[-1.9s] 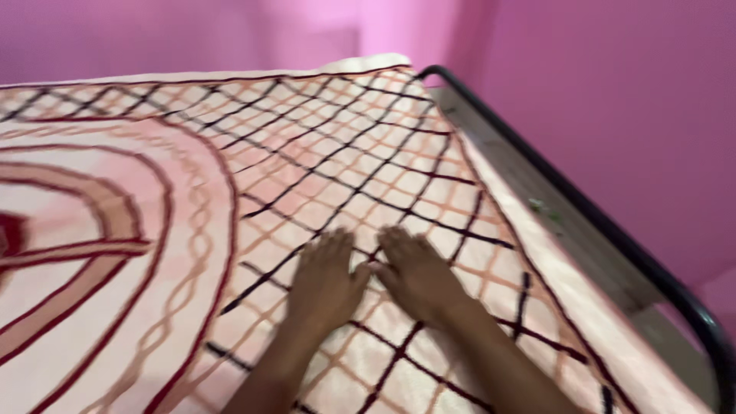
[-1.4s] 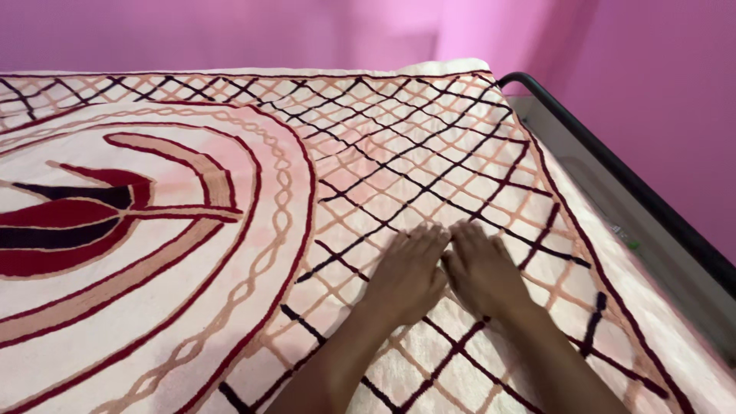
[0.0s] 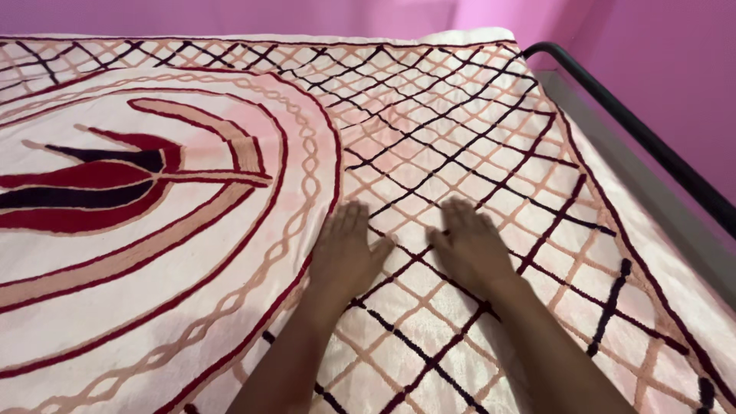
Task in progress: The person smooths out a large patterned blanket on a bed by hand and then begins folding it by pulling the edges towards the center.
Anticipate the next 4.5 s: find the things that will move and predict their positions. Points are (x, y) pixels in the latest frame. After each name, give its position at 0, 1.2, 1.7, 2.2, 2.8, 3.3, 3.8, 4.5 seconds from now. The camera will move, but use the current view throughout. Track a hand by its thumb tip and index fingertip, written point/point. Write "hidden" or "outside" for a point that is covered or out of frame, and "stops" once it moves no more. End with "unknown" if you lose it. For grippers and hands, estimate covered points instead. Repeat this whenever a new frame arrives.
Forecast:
pink patterned blanket with tulip design: (299, 213) (318, 207) (306, 211) (292, 214) (280, 220) (270, 208) (254, 210) (231, 203)
left hand: (392, 238)/(359, 202) (392, 251)/(375, 215) (391, 244)/(349, 209) (381, 251)/(367, 214) (422, 258)/(410, 222) (358, 239)/(325, 201) (344, 233)/(326, 202) (321, 245)/(295, 208)
right hand: (431, 230)/(447, 201) (400, 241)/(402, 209) (439, 228)/(462, 203) (422, 229)/(429, 197) (427, 230)/(429, 208) (433, 224)/(436, 202) (374, 241)/(390, 231) (343, 234)/(358, 208)

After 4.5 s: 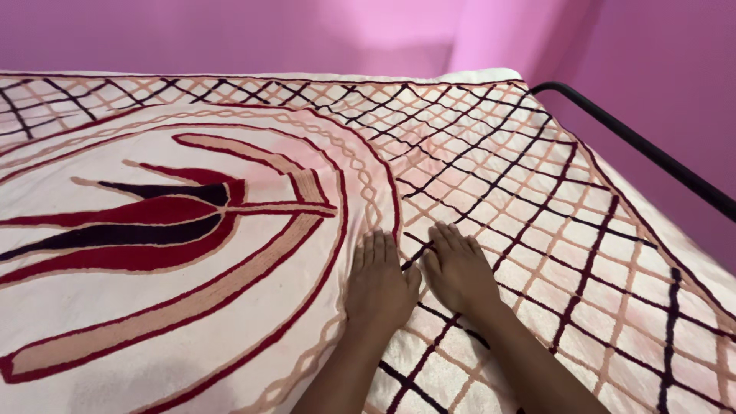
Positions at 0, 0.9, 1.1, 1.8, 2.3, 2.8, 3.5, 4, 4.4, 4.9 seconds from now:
pink patterned blanket with tulip design: (322, 230) (315, 229) (312, 229) (314, 221) (314, 226) (307, 228) (307, 229) (304, 230) (305, 229) (322, 232)
left hand: (415, 265)/(383, 232) (411, 251)/(390, 230) (370, 237)/(363, 229) (329, 237)/(323, 242) (304, 237)/(296, 235) (389, 268)/(380, 236) (394, 242)/(379, 214) (373, 278)/(362, 243) (361, 281)/(336, 243) (355, 276)/(333, 243)
right hand: (428, 255)/(435, 230) (407, 264)/(410, 229) (403, 256)/(413, 229) (393, 251)/(397, 226) (395, 251)/(400, 227) (406, 245)/(408, 226) (404, 246)/(405, 225) (406, 247)/(406, 226) (407, 247)/(407, 226) (389, 263)/(409, 234)

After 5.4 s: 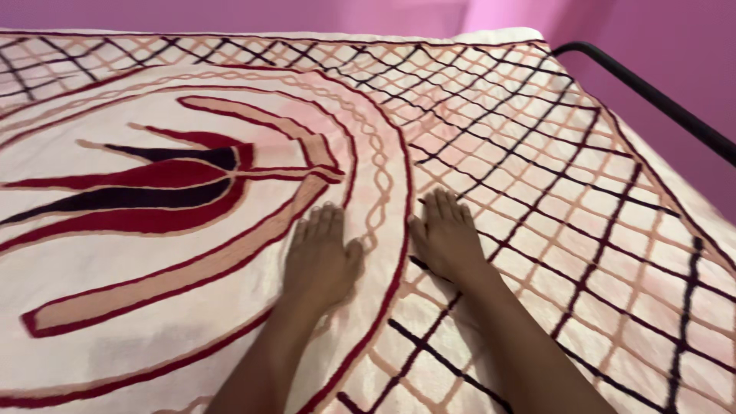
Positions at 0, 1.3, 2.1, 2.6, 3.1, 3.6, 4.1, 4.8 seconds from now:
pink patterned blanket with tulip design: (328, 198) (292, 189) (300, 191) (301, 195) (292, 192) (273, 192) (251, 193) (238, 184)
left hand: (355, 242)/(336, 210) (275, 204)/(265, 207) (294, 203)/(296, 187) (281, 199)/(267, 189) (239, 199)/(235, 204) (333, 229)/(312, 197) (277, 241)/(255, 204) (234, 208)/(228, 204)
right hand: (412, 218)/(430, 190) (344, 226)/(357, 200) (359, 217)/(371, 192) (358, 217)/(369, 192) (358, 215)/(371, 192) (356, 219)/(368, 194) (352, 216)/(366, 192) (308, 215)/(331, 187)

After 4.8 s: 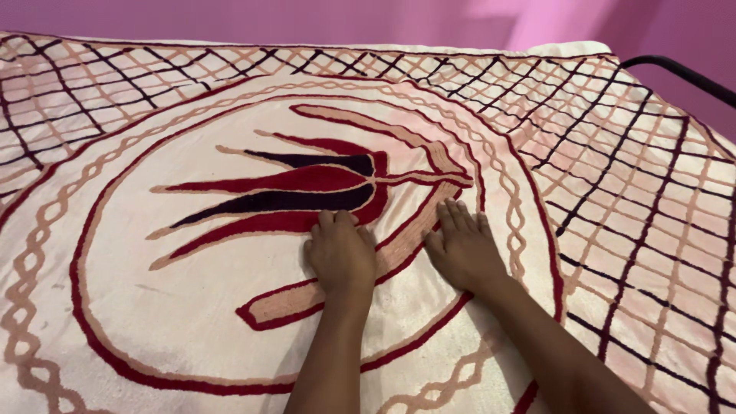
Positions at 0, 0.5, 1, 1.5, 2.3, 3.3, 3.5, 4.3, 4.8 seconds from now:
pink patterned blanket with tulip design: (357, 201) (355, 203) (343, 202) (340, 211) (344, 207) (355, 205) (362, 206) (353, 206) (348, 209)
left hand: (360, 228)/(352, 224) (358, 221)/(351, 222) (324, 221)/(302, 219) (320, 233)/(304, 220) (333, 227)/(310, 213) (354, 204)/(332, 194) (347, 197)/(336, 197) (371, 224)/(344, 194) (383, 265)/(355, 225)
right hand: (428, 234)/(444, 202) (430, 239)/(445, 209) (395, 234)/(406, 206) (393, 240)/(405, 212) (402, 236)/(404, 214) (386, 242)/(401, 210) (389, 237)/(407, 205) (404, 231)/(414, 204) (406, 233)/(418, 204)

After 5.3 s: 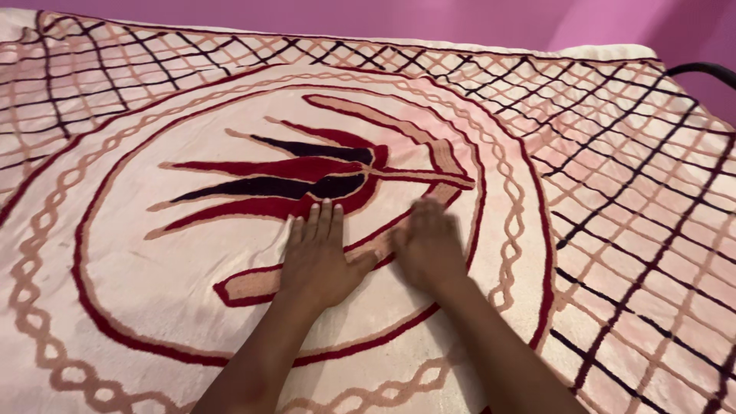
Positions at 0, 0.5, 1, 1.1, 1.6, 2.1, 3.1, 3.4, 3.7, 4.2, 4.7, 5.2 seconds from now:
pink patterned blanket with tulip design: (357, 195) (368, 190) (356, 187) (353, 186) (328, 180) (326, 179) (295, 183) (285, 183) (271, 186) (255, 190) (255, 186) (243, 189)
left hand: (377, 251)/(334, 203) (353, 245)/(337, 206) (348, 241)/(341, 206) (349, 241)/(342, 206) (354, 225)/(341, 195) (312, 197)/(312, 181) (264, 187)/(246, 194) (264, 203)/(250, 204) (230, 190)/(222, 191) (197, 218)/(181, 213) (255, 222)/(251, 189) (227, 225)/(206, 196)
right hand: (398, 228)/(419, 200) (415, 219)/(433, 192) (363, 247)/(368, 213) (363, 245)/(370, 210) (367, 226)/(382, 197) (344, 225)/(367, 195) (334, 219)/(361, 189) (311, 215)/(350, 187) (303, 217)/(336, 188) (303, 219)/(335, 190) (302, 217)/(333, 189) (296, 219)/(328, 189)

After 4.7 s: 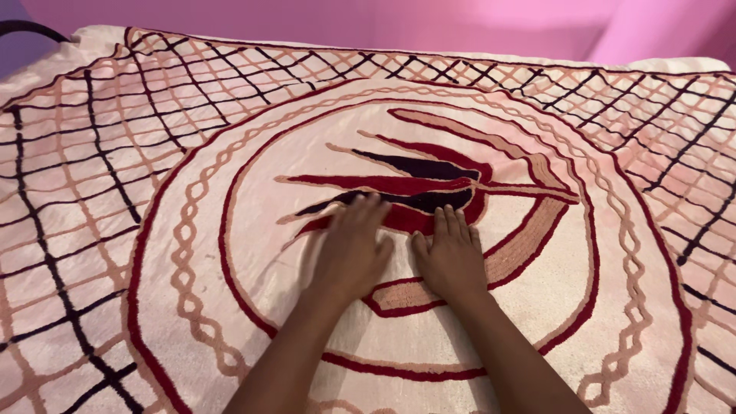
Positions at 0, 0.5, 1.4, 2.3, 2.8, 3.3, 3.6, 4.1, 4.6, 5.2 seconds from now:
pink patterned blanket with tulip design: (379, 201) (368, 203) (353, 200) (348, 204) (351, 197) (352, 198) (350, 198) (349, 200) (360, 204) (364, 202)
left hand: (388, 235)/(382, 204) (359, 236)/(337, 208) (270, 209)/(269, 199) (352, 244)/(348, 220) (270, 216)/(269, 214) (354, 240)/(354, 215) (354, 239)/(352, 218) (367, 254)/(358, 215) (337, 226)/(331, 212) (347, 191)/(338, 187)
right hand: (418, 233)/(443, 208) (412, 234)/(438, 207) (361, 243)/(384, 206) (393, 226)/(402, 201) (393, 227)/(422, 201) (394, 226)/(421, 200) (393, 226)/(419, 200) (380, 233)/(407, 204) (362, 244)/(383, 213) (373, 236)/(396, 209)

